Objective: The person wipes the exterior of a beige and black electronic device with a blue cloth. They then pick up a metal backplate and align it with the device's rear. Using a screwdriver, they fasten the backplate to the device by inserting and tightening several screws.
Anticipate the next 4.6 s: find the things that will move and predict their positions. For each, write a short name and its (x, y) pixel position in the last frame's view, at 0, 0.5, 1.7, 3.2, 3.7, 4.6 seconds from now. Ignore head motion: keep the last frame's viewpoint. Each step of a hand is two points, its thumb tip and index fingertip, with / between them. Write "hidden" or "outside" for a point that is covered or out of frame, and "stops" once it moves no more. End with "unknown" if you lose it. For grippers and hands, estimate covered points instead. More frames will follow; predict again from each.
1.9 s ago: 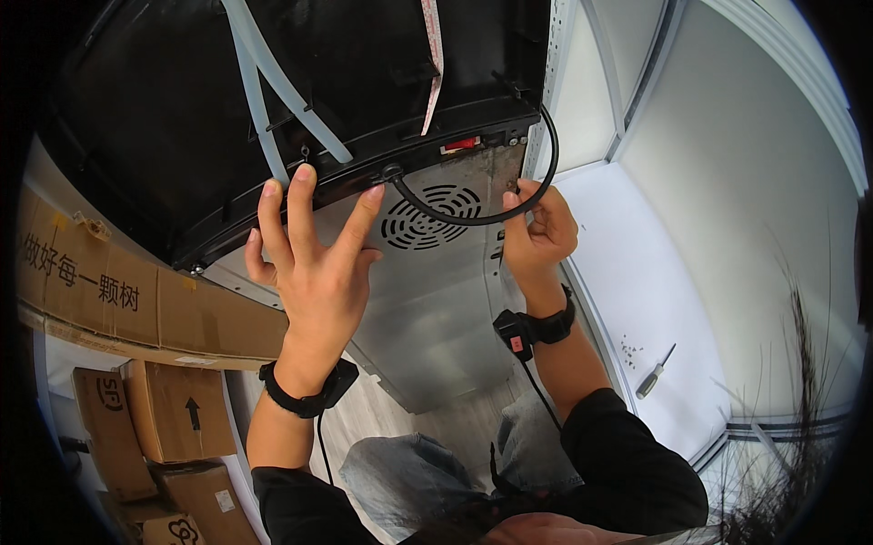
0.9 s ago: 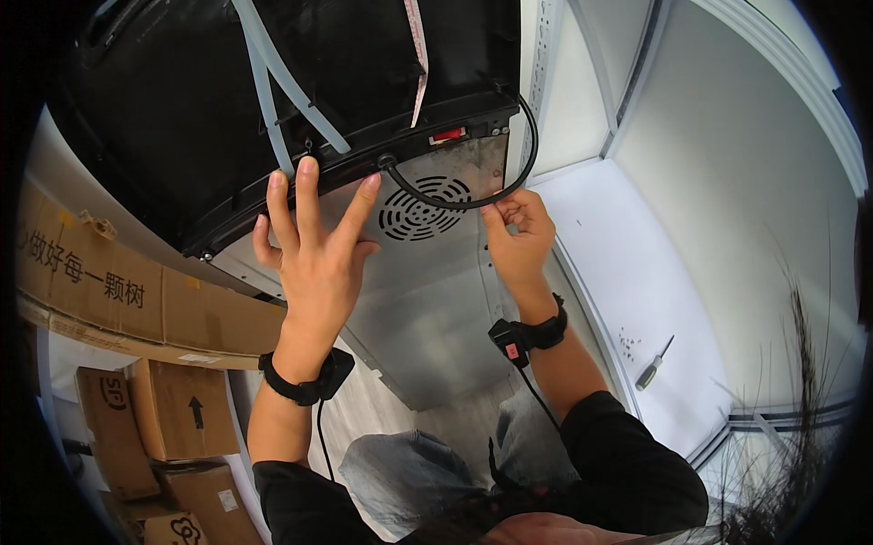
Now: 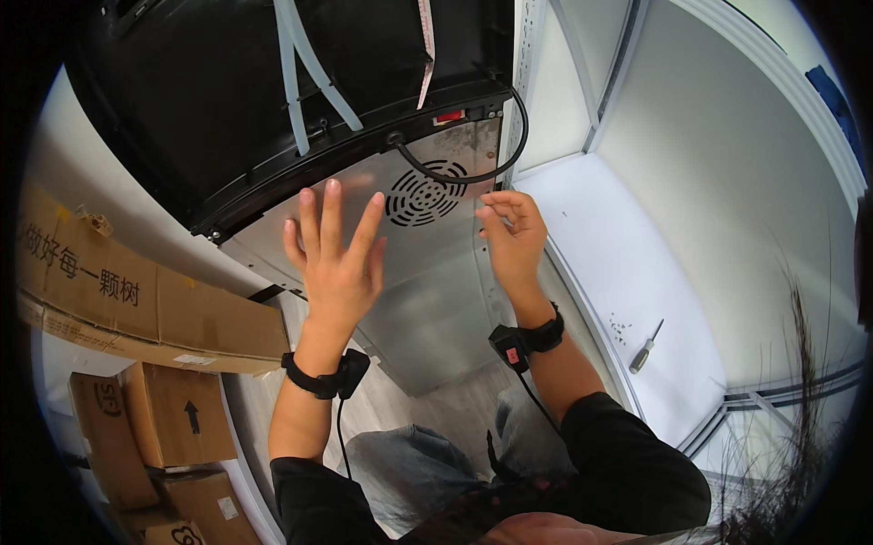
grey-handled screwdriver: (647, 349) (647, 349) (628, 349) (664, 332) (658, 329) (555, 304)
left hand: (373, 240)/(380, 196) (496, 272)/(504, 248) (625, 369)/(626, 354) (612, 326)/(611, 318) (608, 320)/(608, 316) (472, 302)/(476, 298)
right hand: (485, 207)/(492, 196) (535, 235)/(541, 241) (626, 349)/(629, 359) (669, 337)/(669, 337) (665, 335)/(665, 334) (578, 315)/(567, 297)

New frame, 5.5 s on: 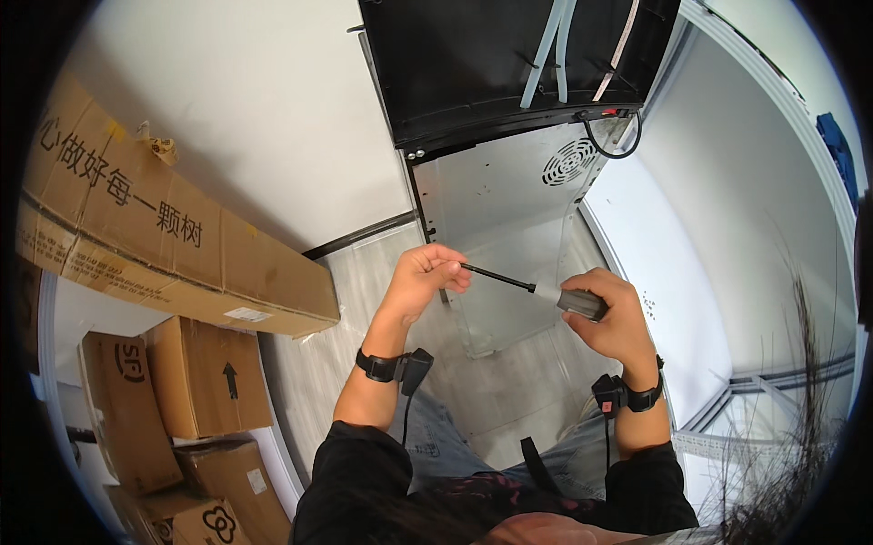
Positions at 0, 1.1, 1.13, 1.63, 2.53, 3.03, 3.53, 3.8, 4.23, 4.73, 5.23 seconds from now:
grey-handled screwdriver: (550, 293) (517, 244) (517, 226) (505, 195) (511, 189) (509, 187) (503, 187) (502, 187) (515, 220) (482, 281) (482, 277)
vented metal backplate: (502, 225) (502, 225) (502, 225) (486, 225) (483, 229) (485, 229) (485, 228) (486, 229) (486, 225) (498, 225) (499, 223)
small screw: (461, 264) (457, 159) (459, 133) (449, 108) (457, 96) (460, 92) (447, 96) (445, 95) (470, 100) (427, 187) (428, 186)
left hand: (458, 259)/(464, 260) (436, 205)/(442, 197) (429, 211)/(431, 202) (431, 258)/(424, 256) (437, 261)/(433, 268) (436, 257)/(431, 268) (437, 229)/(400, 206) (435, 198)/(395, 172) (434, 199)/(395, 165) (435, 196)/(407, 175) (436, 196)/(407, 174)
right hand: (572, 315)/(569, 291) (518, 266)/(513, 242) (518, 259)/(513, 235) (500, 213)/(508, 194) (507, 211)/(510, 189) (506, 211)/(509, 186) (499, 209)/(502, 185) (500, 210)/(503, 185) (507, 250)/(511, 229) (484, 308)/(494, 272) (485, 302)/(491, 272)

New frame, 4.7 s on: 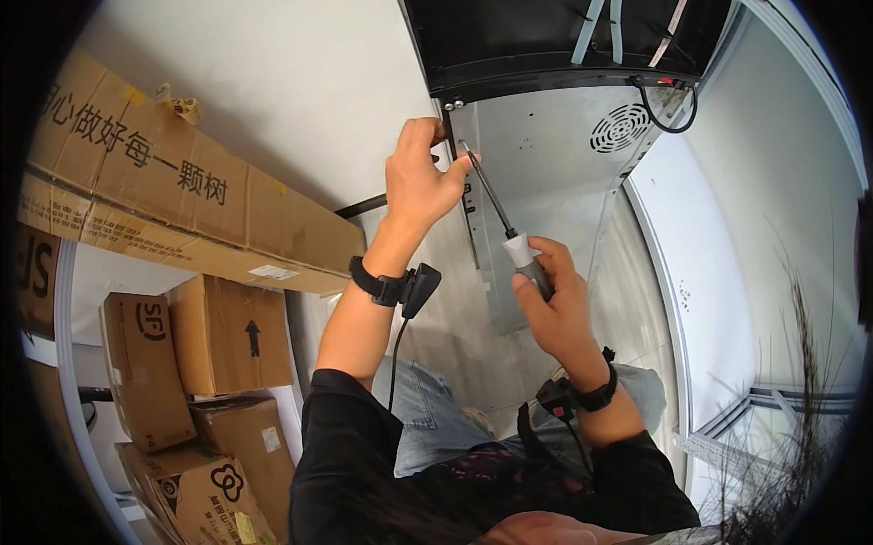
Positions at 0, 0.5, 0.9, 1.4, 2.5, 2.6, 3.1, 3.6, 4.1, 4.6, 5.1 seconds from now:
grey-handled screwdriver: (518, 249) (518, 246) (517, 245) (521, 235) (508, 235) (509, 232) (515, 230) (522, 228) (539, 232) (602, 222) (692, 214)
left hand: (473, 155)/(443, 131) (473, 155)/(443, 130) (473, 154)/(444, 129) (474, 154)/(449, 137) (475, 155)/(451, 138) (472, 156)/(449, 138) (476, 154)/(451, 139) (477, 157)/(451, 141) (480, 155)/(452, 144) (475, 158)/(447, 154) (569, 170)/(571, 161)
right hand: (517, 279)/(532, 242) (520, 273)/(528, 241) (518, 273)/(527, 240) (535, 295)/(544, 283) (505, 314)/(544, 288) (507, 316)/(542, 283) (532, 301)/(580, 275) (535, 300)/(575, 279) (563, 291)/(596, 276) (640, 271)/(657, 260) (725, 255)/(731, 251)

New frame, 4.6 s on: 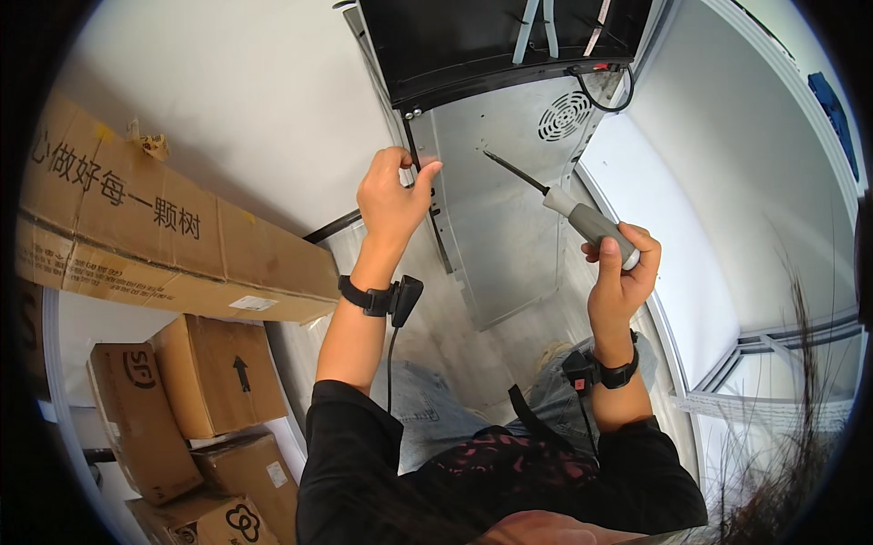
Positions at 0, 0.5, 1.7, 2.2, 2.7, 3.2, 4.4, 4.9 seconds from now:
grey-handled screwdriver: (561, 203) (645, 181) (647, 163) (648, 163) (638, 166) (653, 158) (645, 158) (654, 154)
left hand: (434, 164)/(408, 163) (523, 160)/(523, 151) (563, 92)/(599, 73) (562, 93)/(599, 81) unknown
right hand: (605, 241)/(619, 229) (684, 213)/(689, 209) (670, 207)/(678, 202) (662, 206)/(675, 206) (651, 208)/(670, 205) (670, 196)/(690, 186) (659, 196)/(685, 189) (664, 190)/(695, 182)

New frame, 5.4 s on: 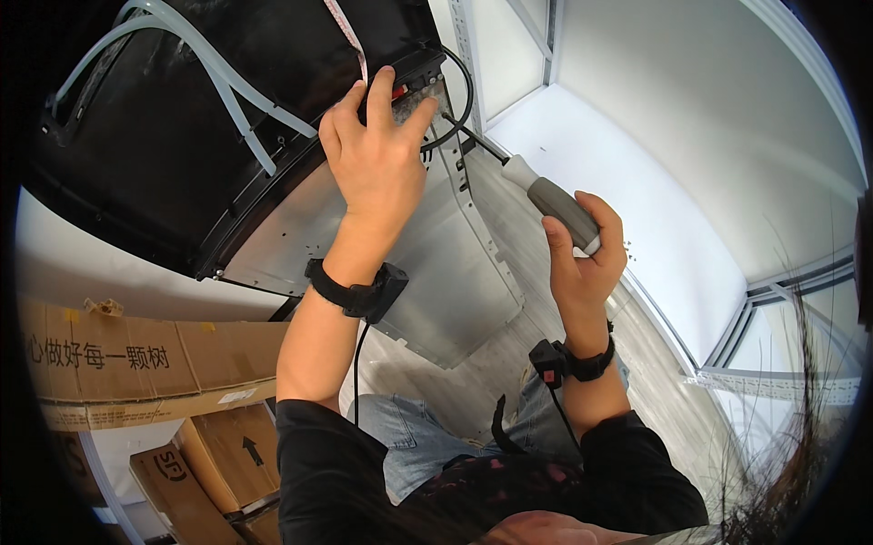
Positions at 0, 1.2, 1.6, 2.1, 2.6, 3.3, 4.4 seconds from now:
grey-handled screwdriver: (521, 174) (591, 198) (631, 195) (644, 187) (650, 185) (558, 211) (536, 226)
small screw: hidden hidden hidden hidden hidden (490, 187) (450, 192)
left hand: (394, 128)/(428, 102) (449, 195)/(460, 174) (561, 235)/(564, 227) (594, 243)/(596, 234) (596, 242)/(598, 237) (480, 182)/(490, 186) (439, 186)/(454, 190)
right hand: (542, 219)/(577, 195) (628, 228)/(621, 235) (661, 223)/(653, 218) (664, 203)/(653, 206) (668, 201)/(660, 204) (585, 223)/(579, 216) (574, 239)/(565, 228)

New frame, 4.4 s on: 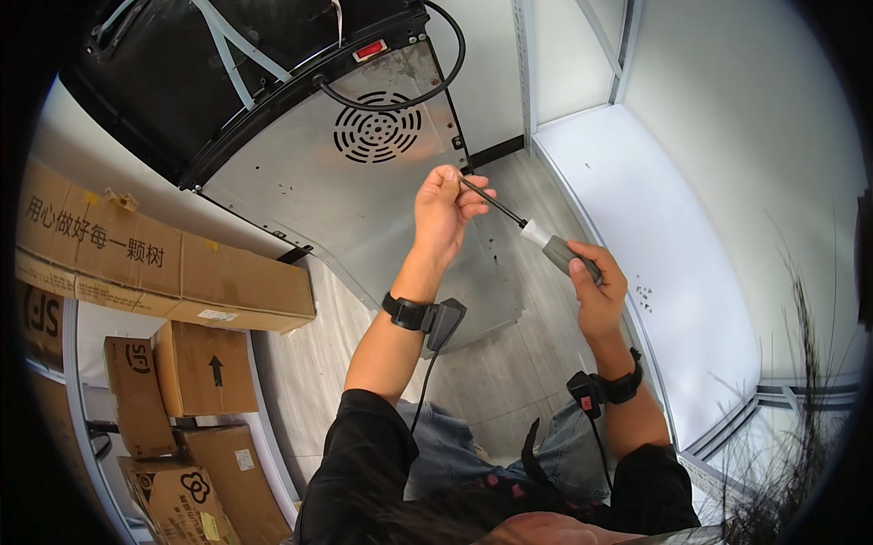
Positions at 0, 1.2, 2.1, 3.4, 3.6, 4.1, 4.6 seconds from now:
grey-handled screwdriver: (537, 234) (510, 200) (497, 192) (497, 187) stops
small screw: (458, 176) (459, 130) stops
left hand: (448, 166)/(463, 174) (450, 132)/(471, 129) (448, 132)/(471, 130) (482, 160)/(499, 153) (485, 167)/(503, 156) (490, 163)/(503, 180) (488, 195)/(486, 167)
right hand: (575, 261)/(570, 246) (521, 253)/(529, 231) (503, 249)/(511, 226) (500, 247)/(534, 216) (502, 252)/(529, 213) (509, 248)/(532, 210) (500, 247)/(534, 208)

